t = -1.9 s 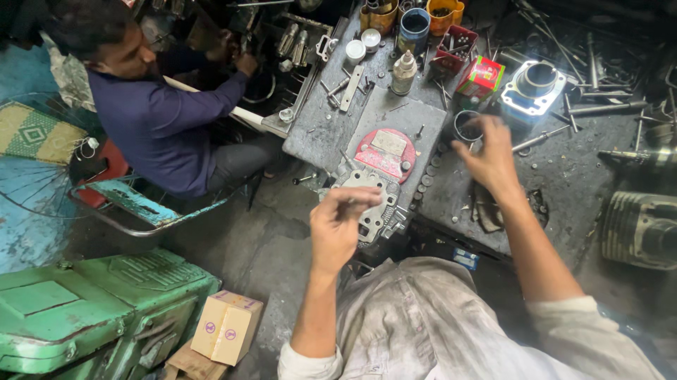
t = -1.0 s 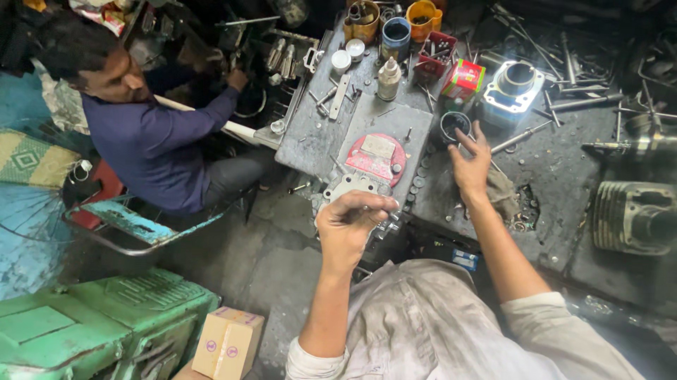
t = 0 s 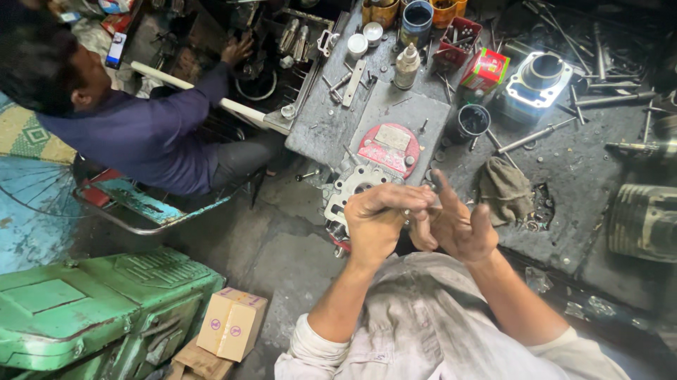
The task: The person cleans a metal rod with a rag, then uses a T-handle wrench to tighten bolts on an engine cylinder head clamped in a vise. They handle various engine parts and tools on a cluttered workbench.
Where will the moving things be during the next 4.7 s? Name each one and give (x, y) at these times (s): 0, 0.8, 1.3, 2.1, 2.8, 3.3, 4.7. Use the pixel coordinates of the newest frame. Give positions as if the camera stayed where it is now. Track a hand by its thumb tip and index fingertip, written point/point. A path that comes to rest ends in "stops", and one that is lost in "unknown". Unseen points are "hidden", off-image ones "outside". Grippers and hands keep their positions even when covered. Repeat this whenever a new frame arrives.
metal engine valve: (427, 205) (416, 188) (413, 188) (410, 208) (380, 219) (371, 186) (396, 184)
left hand: (417, 201)/(418, 204) (413, 200)/(399, 198) (406, 199)/(385, 198) (401, 215)/(384, 210) (386, 244)/(381, 253) (338, 204)/(336, 202) (380, 247)/(370, 238)
right hand: (493, 207)/(439, 174) (455, 233)/(434, 174) (462, 203)/(461, 170) (494, 184)/(469, 144) (402, 228)/(399, 216) (377, 187)/(375, 168) (407, 177)/(414, 159)

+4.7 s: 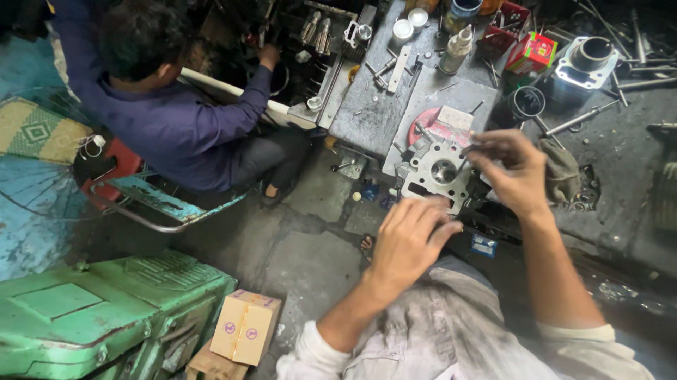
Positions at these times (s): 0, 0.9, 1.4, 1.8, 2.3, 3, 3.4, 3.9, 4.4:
metal engine valve: (462, 164) (456, 184) (470, 191) (460, 193) (468, 190) (458, 198) (468, 189) (473, 185) (473, 185)
dirty grey-brown rag: (562, 174) (562, 174) (562, 174) (562, 174) (562, 174) (562, 174) (562, 174) (562, 174) (548, 185)
left hand: (455, 228)/(442, 218) (490, 270)/(492, 259) (499, 227)/(478, 193) (487, 226)/(461, 194) (490, 235)/(475, 198) (487, 235)/(470, 201) (490, 228)/(468, 197) (484, 215)/(466, 192) (455, 192)/(440, 186)
right hand: (473, 156)/(481, 137) (454, 199)/(450, 177) (489, 195)/(459, 192) (482, 203)/(455, 199) (487, 202)/(462, 199) (487, 209)/(459, 204) (480, 203)/(455, 205) (505, 201)/(496, 187) (554, 208)/(558, 172)

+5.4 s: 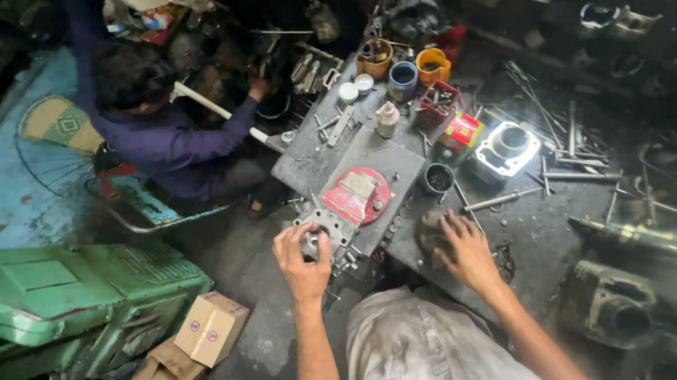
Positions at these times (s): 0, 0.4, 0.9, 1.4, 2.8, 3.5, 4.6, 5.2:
dirty grey-brown rag: (434, 236) (445, 233) (455, 240) (455, 238) (447, 243) stops
shiny silver cylinder block: (507, 151) (507, 151) (507, 151) (507, 151) (507, 151) (507, 151) (504, 159) (496, 185)
left hand: (322, 235)/(309, 224) (294, 211)/(286, 204) (313, 179)/(308, 172) (311, 175)/(307, 167) (337, 228)/(333, 217) (310, 253)/(306, 250) (318, 242)/(316, 238) (319, 241)/(316, 238)
right hand: (438, 252)/(442, 217) (445, 248)/(443, 236) (444, 269)/(452, 247) (450, 275)/(453, 258) (444, 258)/(451, 243) (566, 133)/(571, 123) (516, 153)/(523, 132) (517, 188)/(536, 165)

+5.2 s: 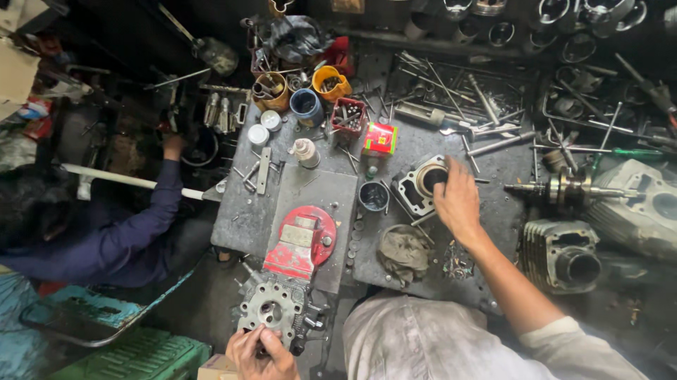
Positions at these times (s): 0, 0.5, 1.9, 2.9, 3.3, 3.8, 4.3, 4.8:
left hand: (265, 329)/(261, 328) (264, 331)/(259, 331) (262, 325)/(260, 322) (260, 328)/(255, 327) (260, 330)/(257, 328) (292, 298)/(287, 295) (356, 286)/(354, 278) (414, 300)/(415, 284)
right hand: (442, 184)/(451, 156) (451, 146)/(458, 130) (419, 155)/(420, 149) (419, 94)/(419, 94) (409, 105)/(417, 96) (597, 65)/(600, 65) (563, 110)/(574, 92) (486, 228)/(494, 203)

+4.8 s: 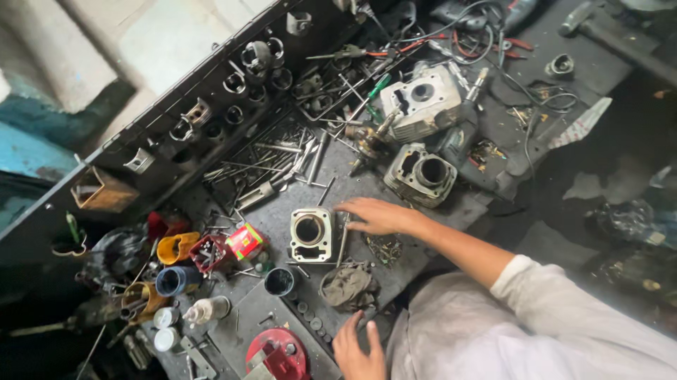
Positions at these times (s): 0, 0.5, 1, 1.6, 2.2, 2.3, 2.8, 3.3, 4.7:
dirty grey-brown rag: (348, 286) (348, 286) (339, 273) (352, 233) stops
left hand: (371, 324)/(359, 314) (379, 312)/(364, 298) (357, 278)/(331, 277) (435, 246)/(419, 247) (428, 226)/(414, 225) (426, 221)/(413, 220) (429, 223)/(417, 222) (412, 222)/(395, 221) (390, 233)/(382, 232)
right hand: (349, 228)/(336, 209) (402, 242)/(392, 227) (442, 205)/(428, 198) (447, 117)/(440, 94) (426, 131)/(422, 94) (432, 131)/(426, 97) (448, 129)/(440, 95) (449, 127)/(442, 95) (318, 87)/(298, 76)

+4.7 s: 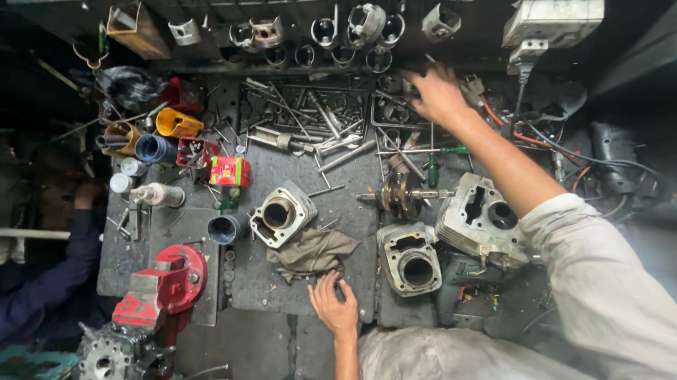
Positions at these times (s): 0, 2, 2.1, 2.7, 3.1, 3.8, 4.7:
small silver piston: (325, 32) (325, 32) (315, 13) (300, 7) (293, 17) (296, 24) (298, 28)
right hand: (413, 100)/(404, 72) (328, 12)/outside (317, 19)/outside (302, 7)/outside (294, 20)/(298, 7) (394, 97)/(379, 83) (270, 18)/(297, 1)

